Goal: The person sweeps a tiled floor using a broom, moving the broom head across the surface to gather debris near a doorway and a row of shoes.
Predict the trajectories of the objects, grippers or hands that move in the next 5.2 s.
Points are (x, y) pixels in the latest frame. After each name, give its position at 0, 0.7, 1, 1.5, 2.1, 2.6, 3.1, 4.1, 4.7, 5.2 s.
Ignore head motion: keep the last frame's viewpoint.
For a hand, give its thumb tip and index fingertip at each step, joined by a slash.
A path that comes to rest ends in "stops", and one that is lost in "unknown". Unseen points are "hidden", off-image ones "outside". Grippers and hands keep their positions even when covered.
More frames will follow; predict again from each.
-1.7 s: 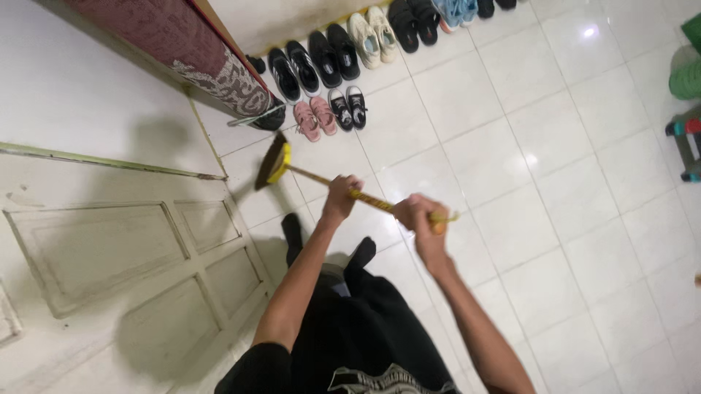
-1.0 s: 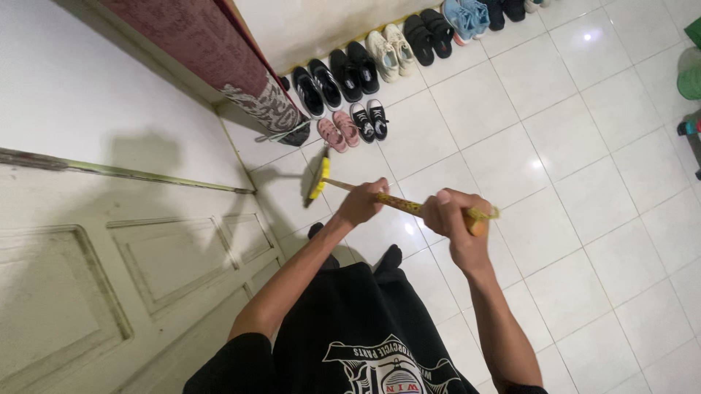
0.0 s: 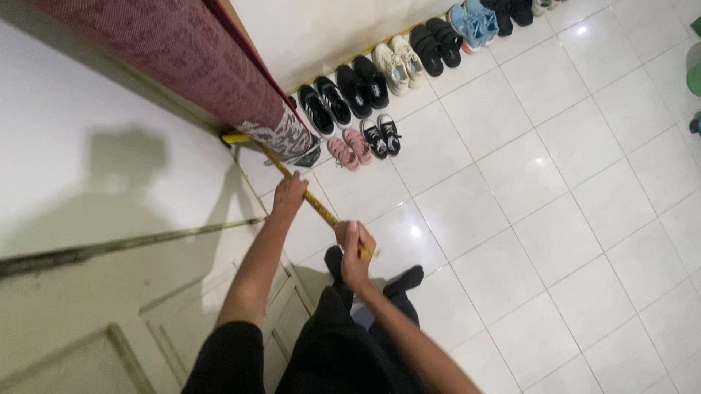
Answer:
yellow broom with dark bristles: (288, 175) (286, 176) (287, 182) (306, 192) (344, 206) (377, 212) (439, 231) (492, 261) (604, 289) (567, 257)
left hand: (301, 192)/(305, 185) (315, 189)/(306, 192) (316, 194)/(307, 198) (338, 195)/(325, 202) (378, 203)/(365, 212) (408, 204)/(390, 214) (429, 233)/(419, 230) (464, 258)/(463, 253) (550, 277)/(562, 272) (524, 251)/(523, 244)
right hand: (353, 223)/(347, 241) (346, 217)/(344, 242) (339, 230)/(339, 255) (359, 209)/(359, 239) (407, 191)/(405, 227) (434, 187)/(438, 226) (535, 227)/(531, 268) (567, 264)/(561, 301) outside/(687, 353) outside/(684, 316)

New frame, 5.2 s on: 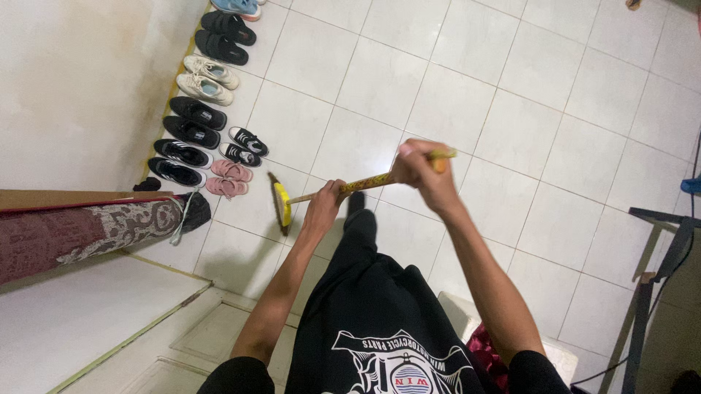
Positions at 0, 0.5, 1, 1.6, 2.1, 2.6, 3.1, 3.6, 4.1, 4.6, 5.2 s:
yellow broom with dark bristles: (344, 189) (376, 173) (430, 128) (502, 104) (425, 122) (458, 114) (528, 88) (494, 104) (533, 86) stops
left hand: (348, 193)/(343, 187) (368, 177)/(368, 177) (413, 143)/(412, 136) (475, 122)/(468, 118) (412, 140)/(401, 135) (439, 128)/(434, 126) (507, 112)/(513, 103) (466, 122)/(457, 118) (498, 105)/(491, 93) (499, 107)/(487, 107) (508, 102)/(499, 100)
right hand: (407, 145)/(417, 171) (421, 133)/(435, 158) (465, 80)/(479, 111) (620, 31)/(615, 75) (503, 52)/(513, 82) (525, 42)/(538, 74) (588, 45)/(591, 78) (616, 10)/(627, 45) (627, 12)/(645, 44) outside/(693, 24) (625, 15)/(642, 47)

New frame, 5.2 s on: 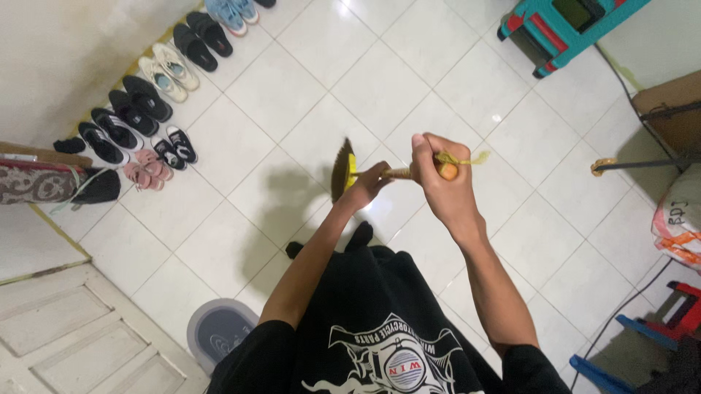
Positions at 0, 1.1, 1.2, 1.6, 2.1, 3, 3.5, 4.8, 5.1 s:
yellow broom with dark bristles: (389, 173) (289, 149) (280, 146) (265, 135) (248, 115) (230, 77) (235, 84) (320, 70) (281, 65)
left hand: (394, 178)/(389, 173) (295, 156)/(302, 152) (284, 157)/(291, 153) (271, 144)/(277, 143) (262, 134)/(265, 125) (267, 108)/(264, 106) (255, 101)/(260, 103) (338, 88)/(339, 96) (290, 84)/(295, 87)
right hand: (418, 136)/(426, 172) (360, 139)/(358, 165) (340, 147)/(339, 173) (322, 143)/(319, 168) (289, 104)/(287, 132) (209, 18)/(221, 63) (241, 60)/(243, 90) (322, 38)/(323, 70) (301, 48)/(299, 78)

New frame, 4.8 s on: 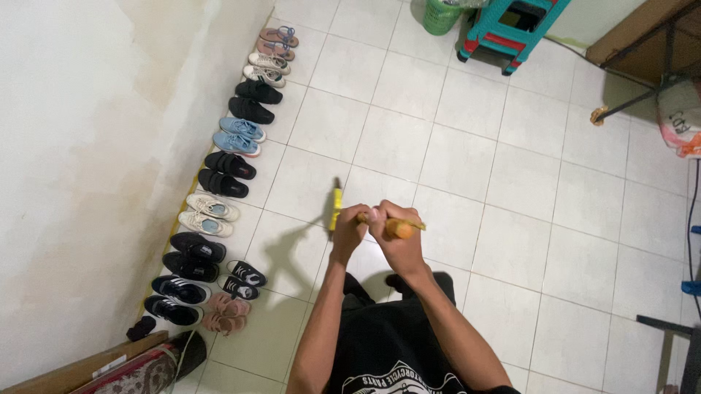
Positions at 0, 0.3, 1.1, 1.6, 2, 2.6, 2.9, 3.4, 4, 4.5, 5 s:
yellow broom with dark bristles: (360, 218) (317, 223) (314, 212) (357, 193) (397, 168) (427, 183) (442, 177) (470, 157) (504, 158) (461, 193) (485, 179)
left hand: (371, 214)/(373, 219) (320, 222)/(325, 222) (331, 216)/(331, 218) (373, 208)/(376, 211) (389, 182)/(388, 175) (416, 190)/(413, 186) (433, 188)/(427, 186) (464, 171)/(469, 165) (493, 168)/(489, 158) (452, 202)/(445, 194) (474, 187)/(469, 177)
right hand: (369, 210)/(380, 233) (350, 221)/(358, 244) (310, 197)/(320, 222) (337, 214)/(349, 219) (456, 132)/(464, 158) (465, 148)/(475, 170) (469, 143)/(487, 163) (487, 141)/(513, 156) (576, 114)/(588, 145) (528, 137)/(543, 159) (524, 142)/(547, 163)

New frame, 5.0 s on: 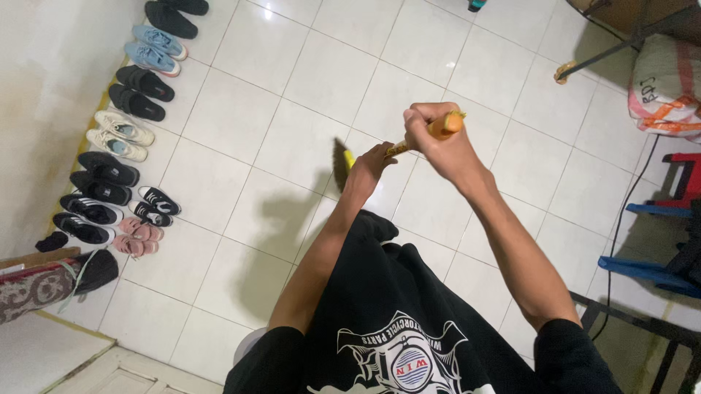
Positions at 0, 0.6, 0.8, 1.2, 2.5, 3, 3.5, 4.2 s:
yellow broom with dark bristles: (390, 152) (343, 138) (311, 140) (306, 144) (202, 128) (218, 127) (234, 115) (222, 111)
left hand: (394, 161)/(392, 149) (346, 144)/(346, 134) (314, 149)/(316, 140) (322, 149)/(326, 144) (212, 140)/(218, 131) (236, 138)/(238, 131) (266, 131)/(264, 127) (241, 123)/(240, 119)
right hand: (408, 115)/(429, 142) (388, 92)/(398, 125) (349, 110)/(360, 140) (294, 106)/(305, 134) (226, 125)/(235, 149) (227, 113)/(234, 135) (206, 81)/(221, 110) (243, 105)/(250, 130)

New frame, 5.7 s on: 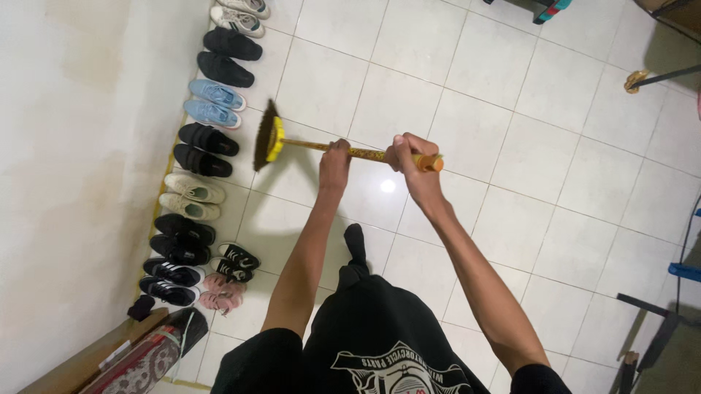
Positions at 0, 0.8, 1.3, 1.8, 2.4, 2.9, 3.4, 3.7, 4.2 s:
yellow broom with dark bristles: (349, 152) (454, 219) (407, 212) (448, 219) (410, 226) (389, 221) (442, 219) (505, 221) (505, 223)
left hand: (345, 155)/(345, 150) (435, 209)/(436, 198) (394, 203)/(391, 197) (439, 209)/(434, 208) (400, 215)/(397, 214) (387, 209)/(388, 211) (430, 206)/(433, 211) (486, 205)/(487, 206) (481, 208)/(478, 207)
right hand: (399, 136)/(401, 165) (541, 215)/(543, 250) (472, 216)/(473, 243) (498, 217)/(503, 248) (476, 240)/(477, 274) (442, 225)/(442, 255) (503, 218)/(503, 248) (564, 226)/(581, 255) (592, 232)/(592, 255)

